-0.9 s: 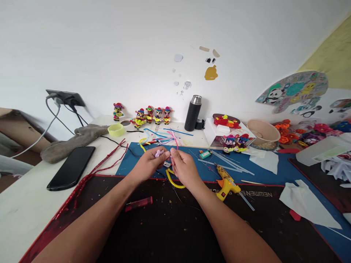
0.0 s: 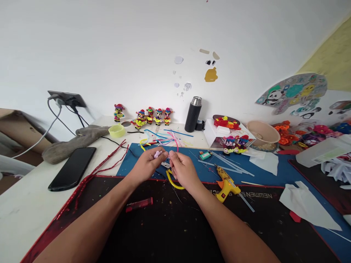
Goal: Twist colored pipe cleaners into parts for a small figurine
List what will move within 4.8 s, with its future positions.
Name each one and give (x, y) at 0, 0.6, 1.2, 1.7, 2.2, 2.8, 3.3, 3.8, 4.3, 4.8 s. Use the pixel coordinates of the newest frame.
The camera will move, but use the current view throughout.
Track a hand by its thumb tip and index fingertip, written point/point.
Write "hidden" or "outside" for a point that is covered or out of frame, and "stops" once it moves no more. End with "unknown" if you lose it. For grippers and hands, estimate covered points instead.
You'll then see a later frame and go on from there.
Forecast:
left hand: (170, 154)/(161, 161) (170, 154)/(169, 160) (172, 155)/(163, 162) (172, 154)/(168, 161) (171, 154)/(164, 162) (171, 155)/(169, 159) (171, 154)/(166, 162) (173, 156)/(163, 162) (172, 154)/(169, 160) (172, 154)/(166, 162)

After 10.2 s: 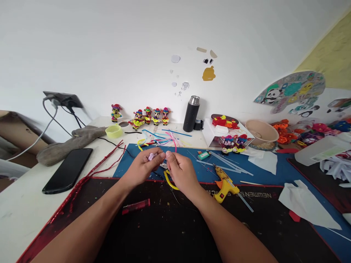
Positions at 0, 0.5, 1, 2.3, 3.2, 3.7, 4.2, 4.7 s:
small lilac pipe cleaner piece: (166, 155) (168, 154) (166, 154) hidden (171, 176) stops
small lilac pipe cleaner piece: (151, 157) (154, 157) (152, 155) (164, 171) (158, 152) (165, 158) (166, 157) (168, 156)
left hand: (168, 156)/(161, 162) (170, 155)/(164, 162) (167, 152)/(159, 162) (171, 173)/(172, 175) (166, 157)/(166, 155) (172, 163)/(177, 151) (171, 163)/(174, 148) (171, 157)/(169, 162)
right hand: (168, 151)/(169, 168) (169, 148)/(172, 166) (167, 149)/(166, 166) (176, 144)/(175, 161) (171, 146)/(171, 162) (166, 150)/(168, 156) (164, 155)/(167, 159) (169, 149)/(172, 154)

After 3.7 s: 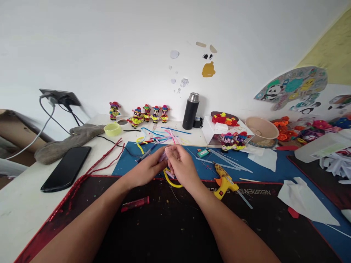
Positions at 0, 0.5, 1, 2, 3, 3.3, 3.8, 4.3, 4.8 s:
left hand: (171, 161)/(176, 149) (170, 161)/(173, 146) (169, 155)/(167, 159) (167, 151)/(163, 161) (166, 153)/(166, 157) (166, 152)/(163, 160) (167, 151)/(158, 163) (166, 151)/(163, 160) (166, 150)/(161, 160)
right hand: (165, 148)/(167, 153) (163, 153)/(166, 156) (167, 147)/(171, 152) (166, 148)/(170, 162) stops

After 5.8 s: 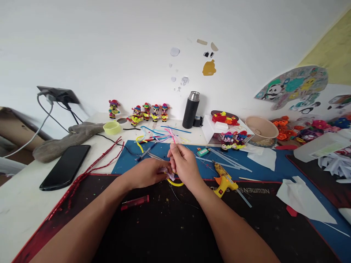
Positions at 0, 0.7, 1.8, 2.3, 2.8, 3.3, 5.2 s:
small lilac pipe cleaner piece: (156, 150) (157, 150) (165, 153) stops
left hand: (167, 176)/(172, 176) (163, 157)/(166, 147) (168, 152)/(162, 161) (166, 150)/(157, 160) (167, 149)/(161, 160) (167, 151)/(159, 162) (166, 147)/(159, 159)
right hand: (170, 142)/(169, 156) (169, 143)/(168, 158) (165, 149)/(167, 153) (162, 152)/(164, 159) (166, 148)/(167, 163) (167, 145)/(169, 161) (165, 148)/(167, 163)

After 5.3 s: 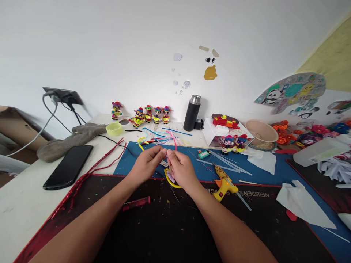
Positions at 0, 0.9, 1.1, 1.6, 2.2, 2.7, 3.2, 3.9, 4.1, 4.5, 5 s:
small lilac pipe cleaner piece: (167, 153) (165, 154) (166, 152) (166, 154) (166, 153) (167, 153) (166, 154) (164, 149) (171, 161) (174, 173) (173, 173)
left hand: (168, 149)/(162, 160) (167, 149)/(157, 161) (168, 149)/(160, 162) (166, 150)/(160, 160) (166, 147)/(159, 159) (170, 152)/(165, 159) (168, 152)/(162, 158) (162, 146)/(159, 153) (168, 160)/(166, 163) (169, 171)/(171, 173) (163, 144)/(169, 151)
right hand: (168, 148)/(169, 164) (167, 149)/(168, 165) (166, 148)/(170, 164) (168, 148)/(167, 162) (168, 148)/(169, 163) (168, 148)/(171, 164) (168, 148)/(170, 164) (171, 145)/(170, 159) (176, 142)/(174, 156) (172, 144)/(171, 158) (169, 147)/(169, 160)

